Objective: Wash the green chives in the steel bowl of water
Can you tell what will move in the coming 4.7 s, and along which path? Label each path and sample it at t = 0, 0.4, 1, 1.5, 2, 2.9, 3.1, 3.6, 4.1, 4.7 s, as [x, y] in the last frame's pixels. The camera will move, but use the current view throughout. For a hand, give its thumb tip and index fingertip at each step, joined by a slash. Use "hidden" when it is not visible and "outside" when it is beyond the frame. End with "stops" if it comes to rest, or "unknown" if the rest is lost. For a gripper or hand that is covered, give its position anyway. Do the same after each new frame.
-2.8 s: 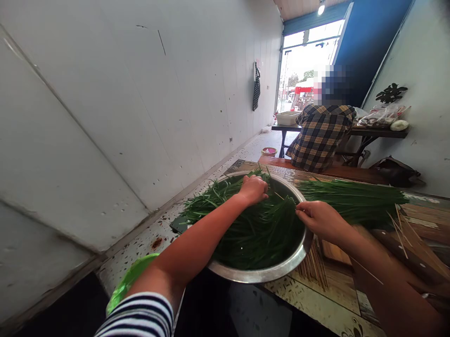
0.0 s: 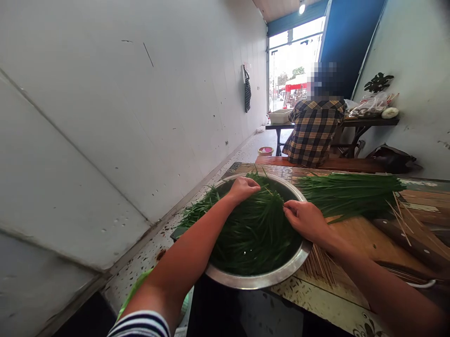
left hand: [260, 188]/[259, 188] [263, 189]/[263, 188] [260, 196]/[258, 195] [259, 196]/[258, 196] [258, 186]/[259, 186] [264, 189]/[264, 187] [268, 192]/[269, 191] [243, 188]/[245, 187] [261, 194]/[261, 194] [262, 190]/[261, 190]
right hand: [284, 208]/[282, 212] [285, 208]/[283, 213] [286, 207]/[283, 211] [285, 207]/[284, 212] [286, 208]/[283, 212] [285, 208]/[283, 212] [286, 207]/[283, 212] [286, 207]/[284, 210] [286, 215]/[288, 222] [288, 209]/[287, 214]

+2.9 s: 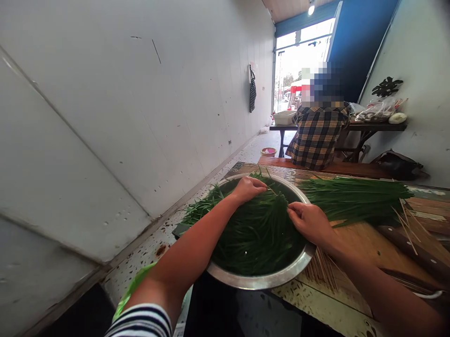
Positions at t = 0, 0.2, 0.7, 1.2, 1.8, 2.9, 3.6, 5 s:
left hand: [267, 190]/[267, 188] [271, 194]/[271, 192] [246, 188]/[248, 187] [263, 195]/[264, 195] [265, 191]/[264, 191] [267, 186]/[266, 187] stops
right hand: [288, 210]/[285, 214] [288, 209]/[286, 214] [289, 209]/[286, 212] [289, 217]/[290, 224] [290, 212]/[289, 216] stops

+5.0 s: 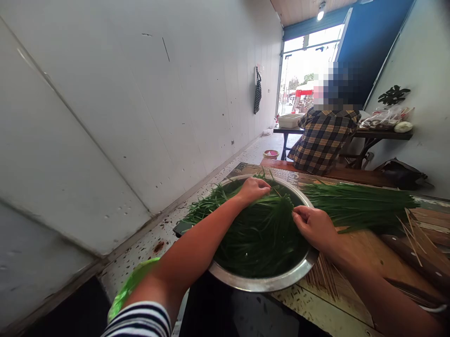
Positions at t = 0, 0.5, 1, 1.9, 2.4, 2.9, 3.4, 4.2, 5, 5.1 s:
left hand: [270, 189]/[271, 190] [269, 190]/[272, 189] [278, 198]/[285, 199] [268, 202]/[272, 201] [270, 189]/[270, 189] [271, 190]/[273, 190] [276, 192]/[277, 193] [270, 195]/[270, 195] stops

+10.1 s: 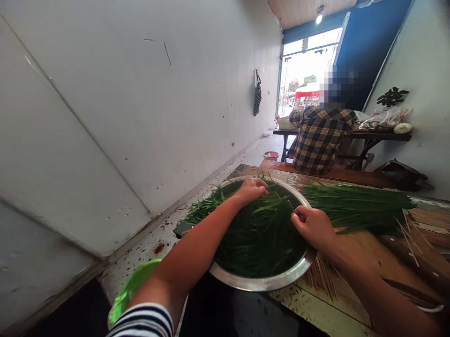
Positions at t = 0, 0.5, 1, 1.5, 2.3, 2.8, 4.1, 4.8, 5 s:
bunch of green chives on a bamboo skewer: [278, 219] [279, 219] [279, 219] [279, 219] [279, 221] [279, 221] [280, 217] [277, 216] [261, 233]
left hand: [264, 190]/[268, 188] [270, 189]/[271, 191] [271, 190]/[271, 189] [272, 191]/[272, 190] [269, 201]/[267, 200] [270, 195]/[271, 195] [271, 193]/[273, 191] [268, 189]/[271, 188] [271, 201]/[271, 200]
right hand: [293, 214]/[294, 222] [293, 214]/[294, 222] [292, 213]/[294, 222] [292, 214]/[294, 222] [294, 217]/[299, 226] [294, 216]/[297, 224] [294, 212]/[294, 220] [289, 215]/[292, 223] [281, 231]/[285, 244]

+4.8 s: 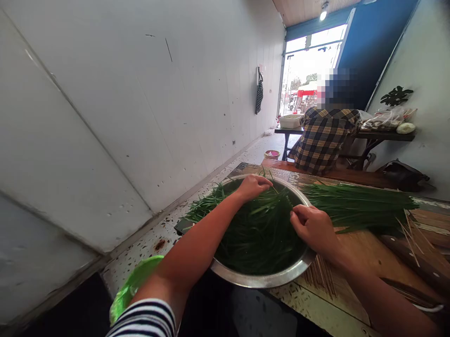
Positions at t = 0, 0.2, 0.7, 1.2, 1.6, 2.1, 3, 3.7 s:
bunch of green chives on a bamboo skewer: [277, 214] [261, 231] [272, 216] [285, 215] [274, 209] [267, 214] [279, 220] [277, 219]
left hand: [269, 188]/[272, 187] [272, 199]/[271, 199] [279, 180]/[285, 190] [303, 218]/[307, 219] [268, 232]/[262, 231] [240, 213]/[245, 209] [274, 203]/[272, 203] [266, 191]/[266, 191]
right hand: [290, 214]/[292, 222] [281, 230]/[286, 242] [295, 222]/[293, 229] [312, 205]/[310, 208] [305, 204]/[303, 215] [296, 214]/[297, 220] [296, 207]/[296, 214] [293, 207]/[292, 214]

